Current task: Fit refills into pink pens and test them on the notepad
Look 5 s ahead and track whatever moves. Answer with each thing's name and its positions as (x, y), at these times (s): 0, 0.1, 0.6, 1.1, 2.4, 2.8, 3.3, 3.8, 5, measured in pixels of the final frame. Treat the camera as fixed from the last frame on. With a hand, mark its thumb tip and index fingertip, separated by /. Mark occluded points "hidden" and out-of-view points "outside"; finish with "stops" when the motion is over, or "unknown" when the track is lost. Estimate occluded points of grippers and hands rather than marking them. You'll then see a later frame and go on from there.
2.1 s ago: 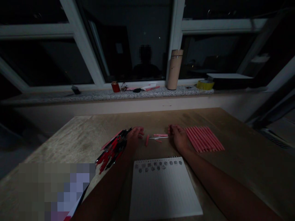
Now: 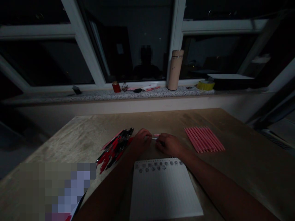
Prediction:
left hand: (151, 137)/(152, 138) (151, 137)/(152, 138) (151, 137)/(152, 139) (155, 142)/(157, 141) (150, 137)/(150, 139) (150, 137)/(150, 139) (152, 138)/(151, 140) (155, 138)/(155, 140) (152, 136)/(153, 135)

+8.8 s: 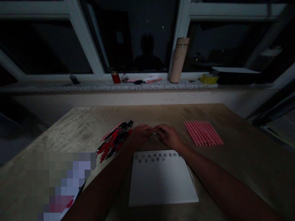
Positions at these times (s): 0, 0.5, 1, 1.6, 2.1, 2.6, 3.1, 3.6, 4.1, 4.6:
right hand: (158, 132)/(154, 130) (158, 132)/(155, 129) (158, 131)/(153, 130) (158, 130)/(157, 129) (158, 130)/(160, 130) (158, 130)/(161, 131) (158, 131)/(159, 130) (158, 131)/(157, 129) stops

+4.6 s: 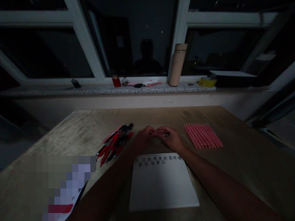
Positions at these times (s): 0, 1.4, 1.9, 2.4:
left hand: (157, 133)/(155, 133) (156, 134)/(156, 137) (153, 132)/(153, 133) (151, 130)/(151, 133)
right hand: (157, 135)/(158, 131) (160, 132)/(159, 133) (162, 129)/(159, 126) (161, 133)/(159, 132)

